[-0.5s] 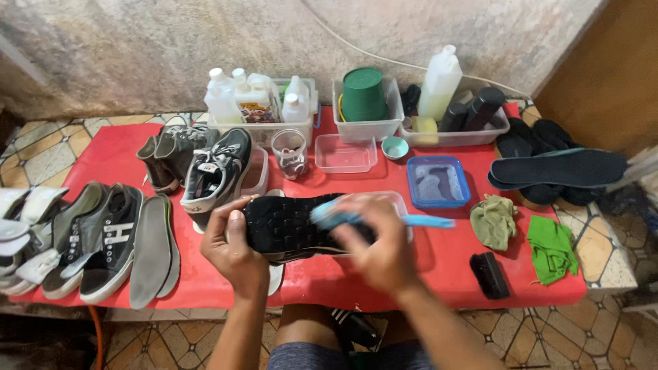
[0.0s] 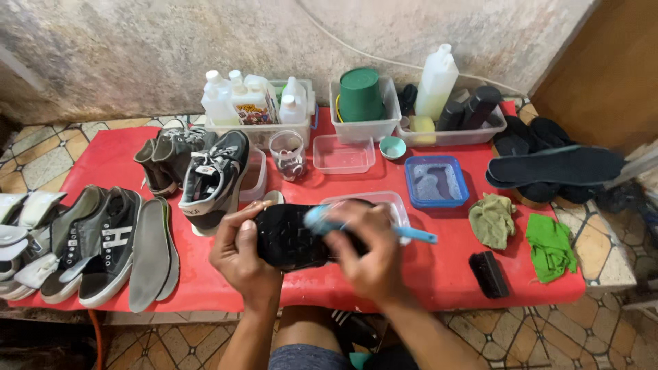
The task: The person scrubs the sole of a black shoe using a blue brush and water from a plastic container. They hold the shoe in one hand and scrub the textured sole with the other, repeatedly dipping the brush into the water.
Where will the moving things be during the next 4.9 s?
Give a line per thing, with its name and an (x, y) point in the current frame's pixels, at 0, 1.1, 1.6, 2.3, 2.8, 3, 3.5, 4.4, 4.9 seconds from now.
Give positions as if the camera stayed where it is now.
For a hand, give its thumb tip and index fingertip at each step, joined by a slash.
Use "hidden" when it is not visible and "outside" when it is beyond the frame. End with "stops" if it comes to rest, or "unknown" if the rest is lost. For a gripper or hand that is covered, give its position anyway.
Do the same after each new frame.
black shoe with textured sole: (306, 235) (324, 219) (318, 239) (309, 233) (316, 231) (318, 235) (331, 234) (332, 238) (338, 220)
blue long-handled scrub brush: (370, 226) (360, 240) (392, 220) (406, 222) (404, 209) (406, 207) (412, 205) (411, 207) (388, 239)
left hand: (252, 221)/(263, 208) (260, 224)/(273, 213) (255, 225)/(267, 213) (232, 210)/(250, 201) (304, 286)/(281, 196) (307, 279)/(288, 200) (317, 271)/(298, 215) (323, 271)/(298, 215) (325, 271)/(284, 220)
right hand: (324, 235)/(323, 221) (320, 251)/(312, 236) (346, 227)/(344, 215) (332, 270)/(350, 216) (344, 266)/(346, 222) (346, 264)/(350, 224) (352, 260)/(361, 209) (346, 226)/(350, 215) (331, 255)/(334, 245)

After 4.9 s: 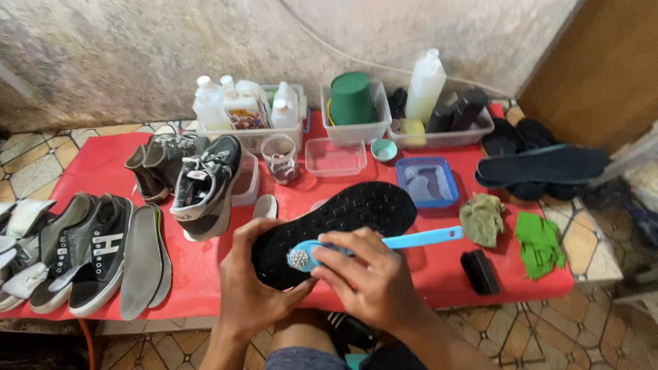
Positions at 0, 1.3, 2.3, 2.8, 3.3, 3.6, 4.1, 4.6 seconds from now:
black shoe with textured sole: (329, 226) (308, 232) (297, 239) (314, 238) (320, 246) (320, 249) (316, 240) (304, 231)
blue long-handled scrub brush: (378, 245) (393, 233) (419, 225) (384, 238) (392, 229) (396, 224) (413, 230) (383, 247)
left hand: (317, 277)/(276, 227) (299, 275)/(271, 230) (286, 274)/(259, 232) (307, 275)/(282, 237) (312, 277)/(290, 240) (315, 279)/(291, 243) (305, 277)/(277, 240) (293, 273)/(262, 235)
right hand: (323, 261)/(325, 252) (343, 241)/(345, 228) (382, 207)/(381, 200) (348, 229)/(348, 222) (349, 217)/(350, 210) (351, 211)/(353, 203) (367, 221)/(367, 212) (343, 246)/(343, 237)

